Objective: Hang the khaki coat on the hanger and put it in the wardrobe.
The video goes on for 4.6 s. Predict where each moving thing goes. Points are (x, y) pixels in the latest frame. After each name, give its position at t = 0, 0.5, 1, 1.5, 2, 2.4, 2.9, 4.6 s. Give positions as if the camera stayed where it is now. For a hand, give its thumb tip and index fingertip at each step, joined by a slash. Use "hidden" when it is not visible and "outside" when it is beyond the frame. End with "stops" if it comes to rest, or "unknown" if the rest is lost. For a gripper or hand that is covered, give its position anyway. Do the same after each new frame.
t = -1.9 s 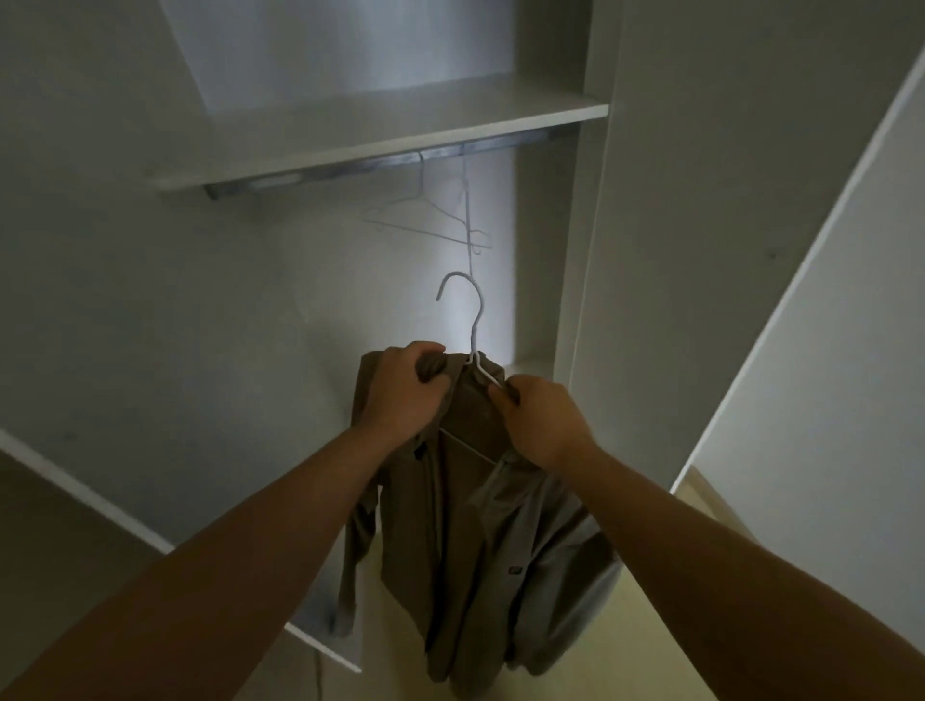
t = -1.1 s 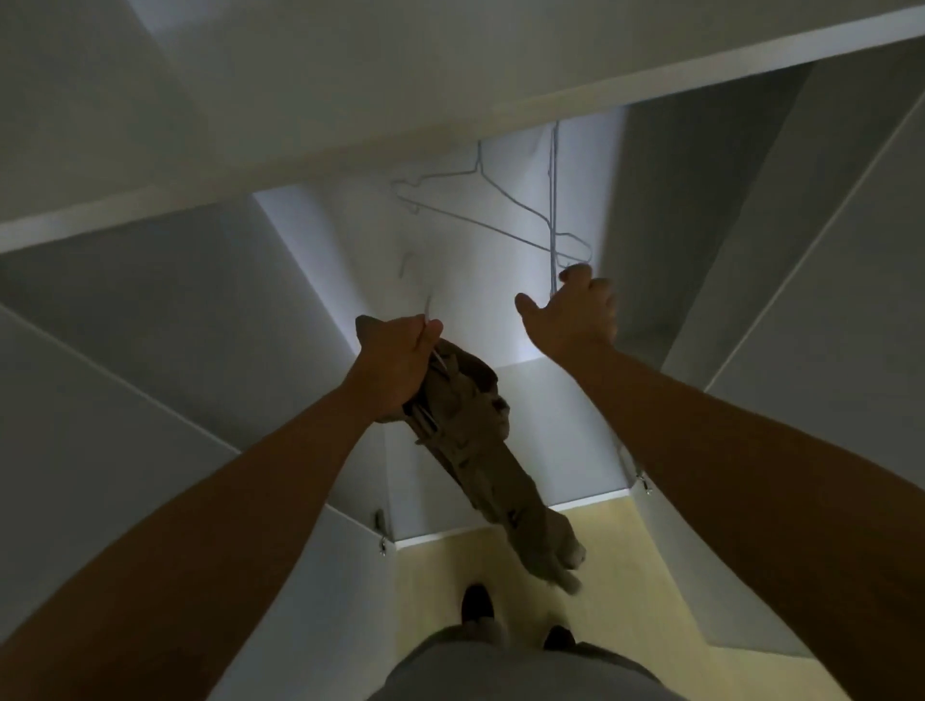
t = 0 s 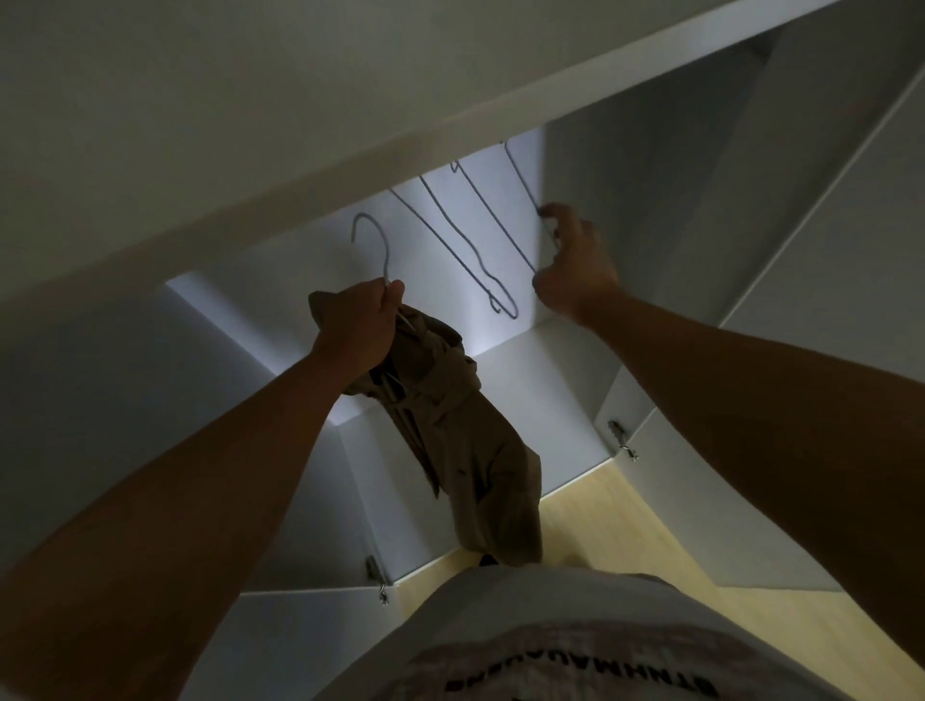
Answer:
khaki zip-up coat: (455, 419) (444, 406) (450, 376) (493, 359) (513, 354) (498, 336) (509, 340) (494, 296)
white wire hanger: (386, 279) (355, 261) (369, 236) (400, 210) (423, 179) (424, 133) (428, 159) (454, 192)
empty white wire hanger: (454, 241) (446, 208) (498, 195) (653, 109) (693, 155) (693, 155) (693, 155) hidden
empty white wire hanger: (510, 205) (537, 215) (520, 179) (643, 116) (590, 166) (590, 166) (590, 166) hidden
left hand: (391, 280)/(387, 313) (379, 256)/(371, 289) (398, 228)/(390, 262) (436, 196)/(426, 232) (462, 168)/(456, 209) (469, 133)/(461, 165) (448, 228)/(438, 221) (435, 416)/(444, 415)
right hand: (543, 278)/(538, 218) (416, 265)/(453, 234) (539, 235)/(543, 251) (650, 187)/(664, 168) (520, 264)/(534, 270) (533, 255)/(536, 253) (526, 226)/(529, 222) (486, 434)/(484, 436)

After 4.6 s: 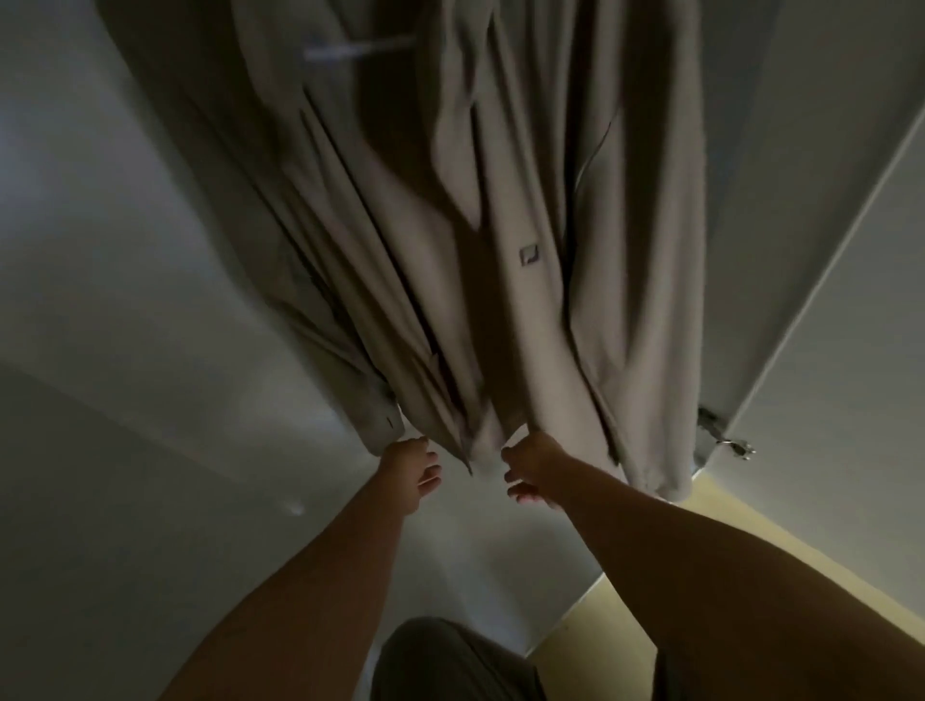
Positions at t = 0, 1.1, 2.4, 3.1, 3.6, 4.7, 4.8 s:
khaki zip-up coat: (470, 231) (456, 309) (474, 352) (472, 361) stops
left hand: (422, 449)/(436, 444) (468, 456)/(471, 468) (490, 454)/(483, 473) (500, 468)/(494, 471) (496, 464)/(494, 467) (484, 453)/(483, 454) (483, 452)/(484, 455)
right hand: (512, 460)/(510, 465) (546, 461)/(533, 468) (506, 475)/(500, 481) (506, 474)/(502, 480) (510, 475)/(506, 491) (505, 469)/(496, 467) (501, 469)/(491, 467)

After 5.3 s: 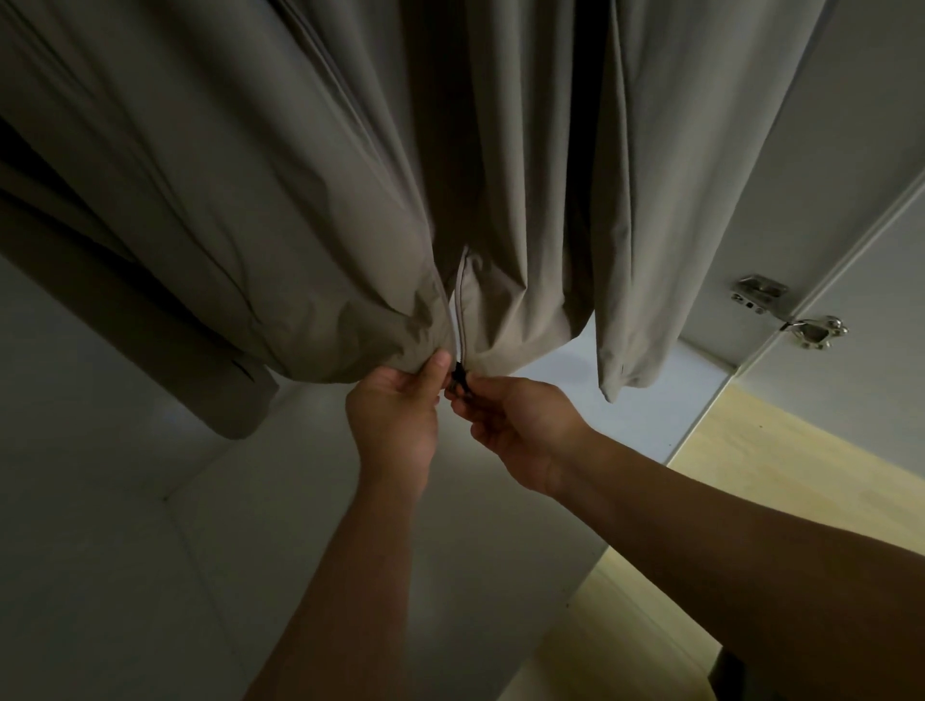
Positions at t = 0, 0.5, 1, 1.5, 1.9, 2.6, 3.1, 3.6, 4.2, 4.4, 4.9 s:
khaki zip-up coat: (419, 188) (431, 193) (426, 207) (422, 208) (425, 204) (439, 214) (415, 188) (381, 55) outside outside outside
left hand: (438, 354)/(441, 365) (445, 362)/(442, 378) (449, 384)/(431, 410) (442, 373)/(449, 381) (443, 375)/(441, 377) (456, 395)/(428, 388) (456, 356)/(442, 374) (467, 286)/(438, 322) (463, 210)/(412, 253) (428, 93)/(359, 138) outside
right hand: (466, 385)/(450, 384) (468, 381)/(457, 374) (476, 393)/(470, 390) (481, 365)/(470, 377) (454, 383)/(461, 370) (474, 325)/(477, 331) (456, 332)/(460, 337) (448, 242)/(451, 262) outside outside unknown

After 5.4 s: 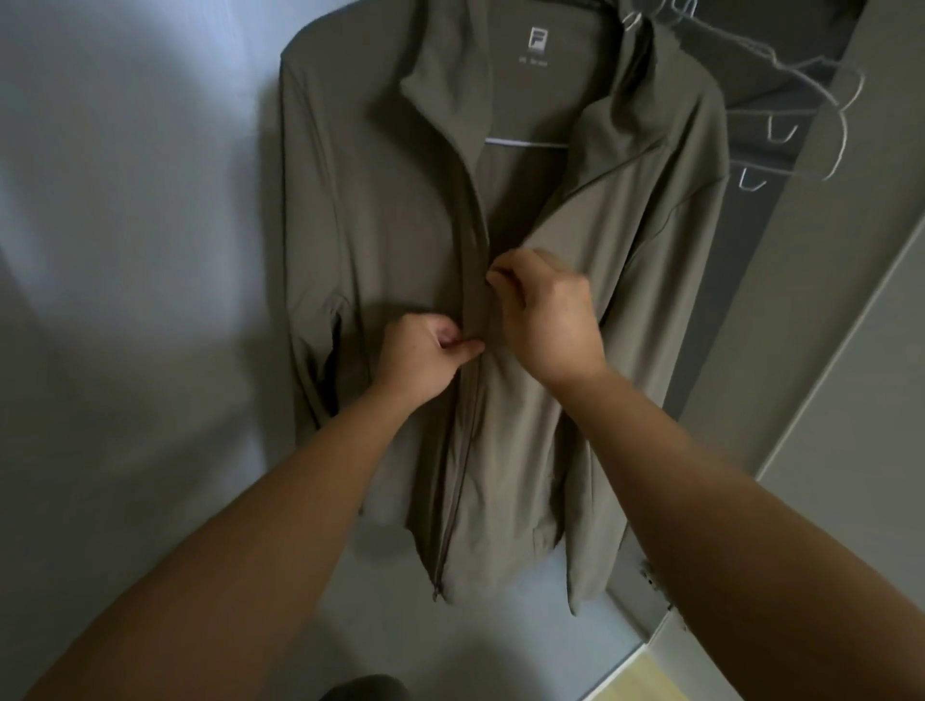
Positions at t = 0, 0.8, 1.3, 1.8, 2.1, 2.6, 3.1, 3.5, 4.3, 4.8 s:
khaki zip-up coat: (484, 304) (486, 290) (487, 305) (489, 301) (486, 288) (483, 283) (490, 284) (471, 277) (481, 241) (486, 220)
left hand: (481, 343)/(459, 350) (497, 263)/(471, 272) (500, 212)/(477, 216) (429, 143)/(453, 113) (368, 16)/outside (305, 14)/(318, 62) (270, 88)/(283, 138) outside/(373, 16) unknown
right hand: (504, 267)/(503, 268) (520, 165)/(517, 170) (528, 134)/(526, 137) outside/(615, 39) (666, 21)/(678, 78) outside/(617, 19) outside outside unknown

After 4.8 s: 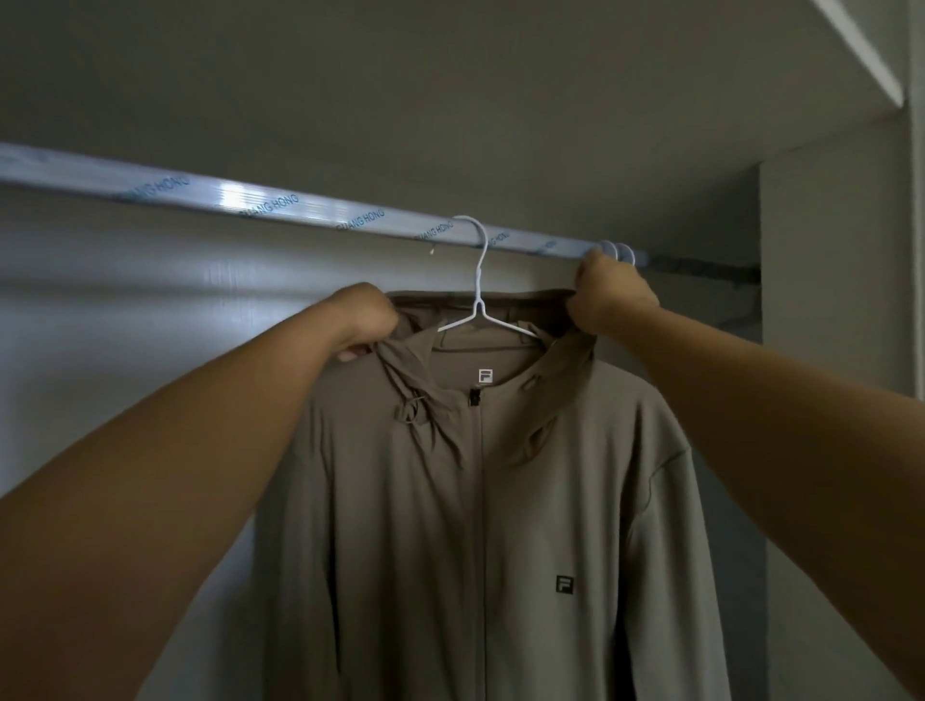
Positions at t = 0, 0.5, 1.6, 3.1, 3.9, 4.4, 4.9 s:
khaki zip-up coat: (487, 513) (477, 515) (491, 575) (480, 548) stops
left hand: (390, 325)/(393, 336) (373, 319)/(370, 311) (287, 406)/(290, 437) (362, 391)/(371, 409) (355, 357)/(364, 386) (326, 382)/(341, 414) (343, 371)/(351, 394)
right hand: (583, 304)/(587, 275) (569, 303)/(568, 299) (650, 378)/(658, 401) (601, 365)/(584, 390) (592, 369)/(578, 374) (602, 382)/(587, 411) (597, 386)/(585, 410)

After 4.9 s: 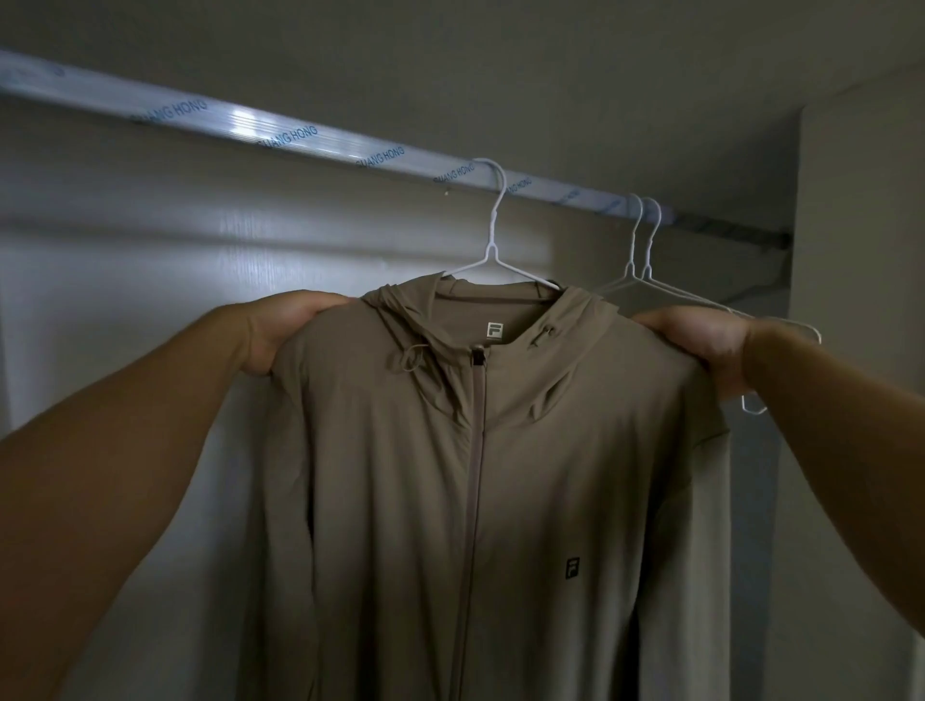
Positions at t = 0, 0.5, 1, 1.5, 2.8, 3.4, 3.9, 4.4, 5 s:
khaki zip-up coat: (488, 499) (489, 481) (476, 476) (474, 483) (492, 483) (480, 476) (486, 487) (480, 487) (477, 487)
left hand: (360, 318)/(367, 343) (353, 292)/(351, 286) (323, 301)/(316, 311) (299, 329)/(316, 356) (374, 308)/(387, 324) (367, 288)/(370, 267) (349, 295)/(357, 296) (322, 313)/(296, 360) (365, 259)/(357, 278)
right hand: (616, 339)/(602, 364) (611, 303)/(614, 307) (625, 326)/(639, 325) (646, 331)/(634, 388) (594, 308)/(585, 321) (612, 280)/(596, 271) (604, 305)/(598, 308) (611, 322)/(625, 355) (598, 266)/(605, 308)

